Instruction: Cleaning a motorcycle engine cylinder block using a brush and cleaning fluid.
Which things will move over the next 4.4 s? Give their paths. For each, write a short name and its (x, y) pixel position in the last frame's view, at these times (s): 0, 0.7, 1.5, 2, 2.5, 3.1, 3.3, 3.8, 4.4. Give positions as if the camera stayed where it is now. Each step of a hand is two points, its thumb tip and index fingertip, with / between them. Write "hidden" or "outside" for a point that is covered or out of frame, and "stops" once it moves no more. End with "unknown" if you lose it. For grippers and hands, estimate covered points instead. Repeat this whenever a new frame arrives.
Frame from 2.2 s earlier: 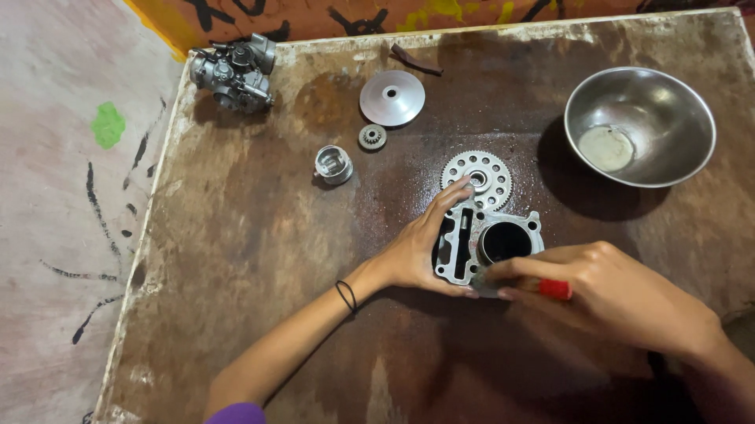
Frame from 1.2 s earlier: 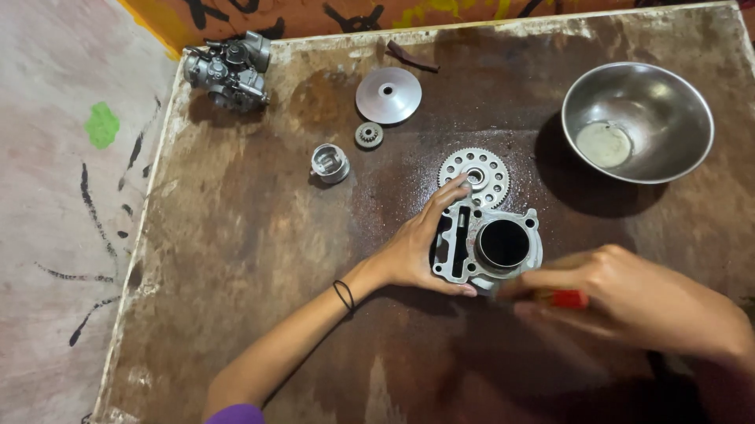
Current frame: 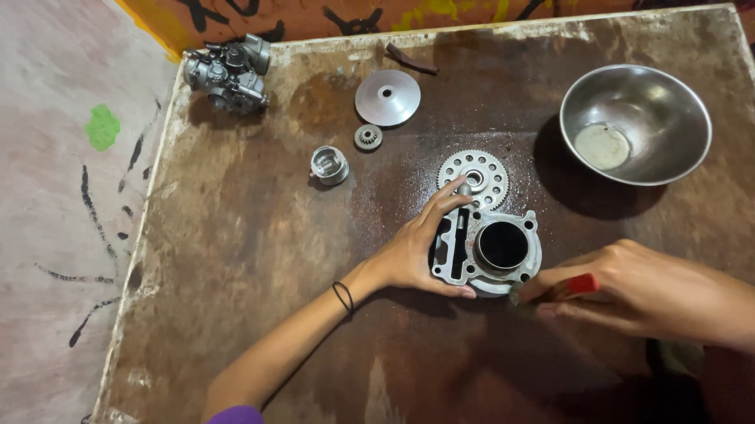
wooden brush with red-tipped handle: (554, 291) (548, 254) (574, 239) (583, 249) (567, 261) (563, 263) (576, 258) (560, 272) (556, 261)
right hand: (543, 303)/(512, 276) (557, 289)/(544, 270) (578, 266)/(550, 248) (567, 271)/(536, 247) (554, 281)/(528, 268) (546, 288)/(518, 269) (564, 298)/(533, 287) (554, 280)/(522, 266) (555, 292)/(521, 281)

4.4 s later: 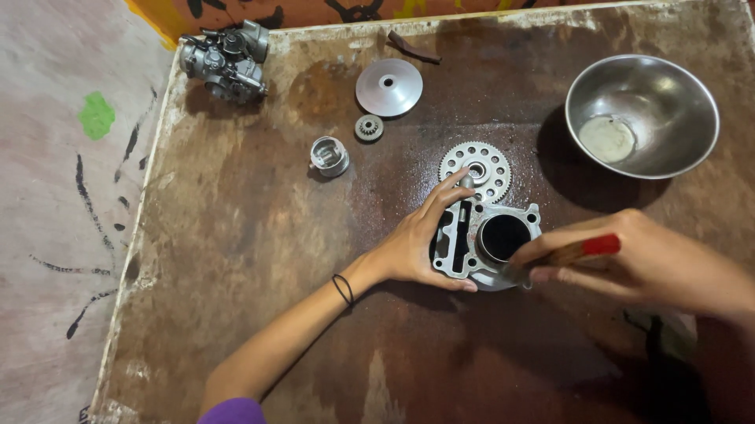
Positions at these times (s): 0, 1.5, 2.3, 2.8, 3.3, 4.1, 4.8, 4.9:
wooden brush with red-tipped handle: (559, 257) (551, 272) (564, 247) (548, 275) (563, 252) (543, 273) (550, 276) (563, 273)
right hand: (558, 288)/(524, 276) (537, 300)/(508, 283) (549, 284)/(516, 269) (543, 298)/(505, 277) (546, 293)/(517, 276) (538, 294)/(504, 273) (545, 298)/(512, 278) (544, 303)/(517, 288)

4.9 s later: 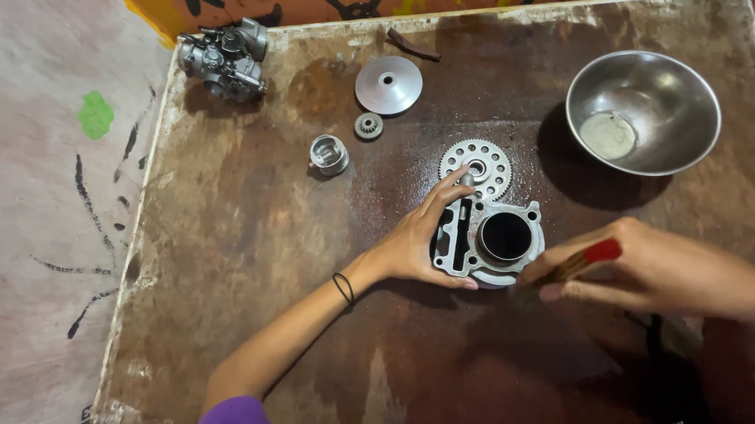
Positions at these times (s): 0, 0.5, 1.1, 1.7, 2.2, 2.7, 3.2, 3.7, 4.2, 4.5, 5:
wooden brush with red-tipped handle: (565, 271) (557, 266) (559, 267) (560, 263) (555, 251) (562, 271) (558, 282) (493, 288) (523, 277) (512, 283) (519, 286)
right hand: (546, 301)/(519, 286) (549, 286)/(519, 268) (550, 297)/(520, 279) (553, 291)/(523, 272) (543, 294)/(516, 275) (551, 305)/(520, 286) (543, 298)/(514, 280) (479, 296)/(465, 269) (515, 299)/(492, 270) (503, 297)/(475, 268) (509, 305)/(485, 278)

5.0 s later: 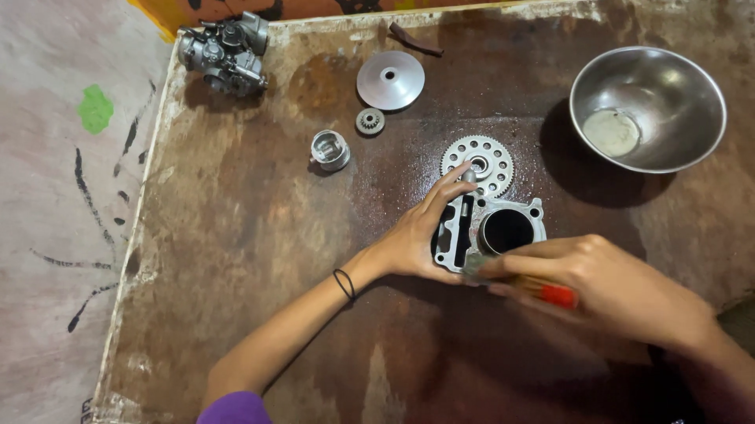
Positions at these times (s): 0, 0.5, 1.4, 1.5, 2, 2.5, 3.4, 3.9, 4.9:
wooden brush with red-tipped handle: (519, 283) (522, 286) (505, 274) (492, 280) (500, 267) (495, 288) (513, 263) (500, 280) (519, 267)
right hand: (509, 301)/(485, 274) (508, 309)/(485, 285) (484, 295)/(463, 265) (481, 289)/(461, 258) (481, 292)/(464, 265) (482, 292)/(467, 262) (495, 292)/(468, 257) (497, 290)/(473, 262) (504, 292)/(483, 270)

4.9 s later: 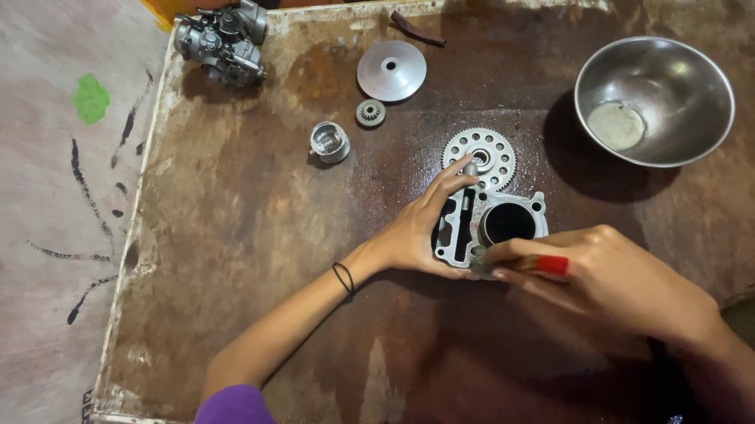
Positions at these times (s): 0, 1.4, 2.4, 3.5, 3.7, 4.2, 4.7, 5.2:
wooden brush with red-tipped handle: (520, 263) (500, 283) (501, 286) (518, 281) (507, 278) (511, 264) (508, 274) (502, 272)
right hand: (505, 288)/(484, 265) (483, 294)/(463, 265) (488, 300)/(457, 267) (496, 298)/(473, 272) (497, 287)/(474, 256) (491, 287)/(470, 259) (492, 293)/(473, 267) (491, 285)/(477, 257)

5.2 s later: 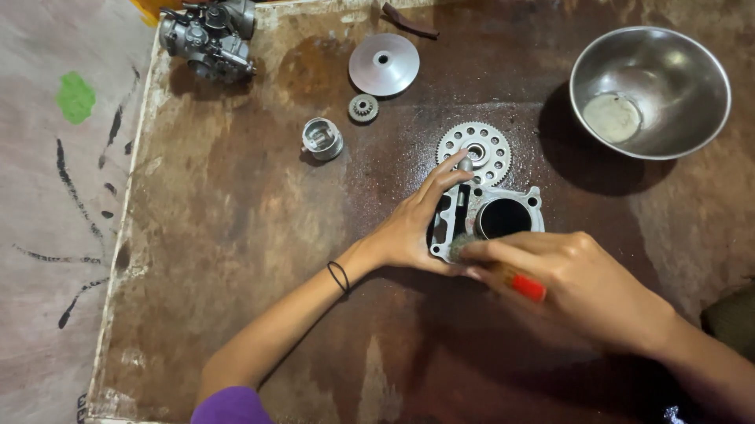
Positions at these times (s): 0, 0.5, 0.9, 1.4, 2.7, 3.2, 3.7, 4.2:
wooden brush with red-tipped handle: (498, 270) (512, 262) (513, 263) (510, 259) (504, 276) (504, 273) (502, 269) (504, 259)
right hand: (486, 283)/(473, 255) (498, 289)/(477, 261) (502, 289)/(480, 259) (504, 286)/(484, 257) (489, 287)/(471, 260) (492, 291)/(470, 263) (491, 288)/(467, 255) (480, 284)/(459, 259)

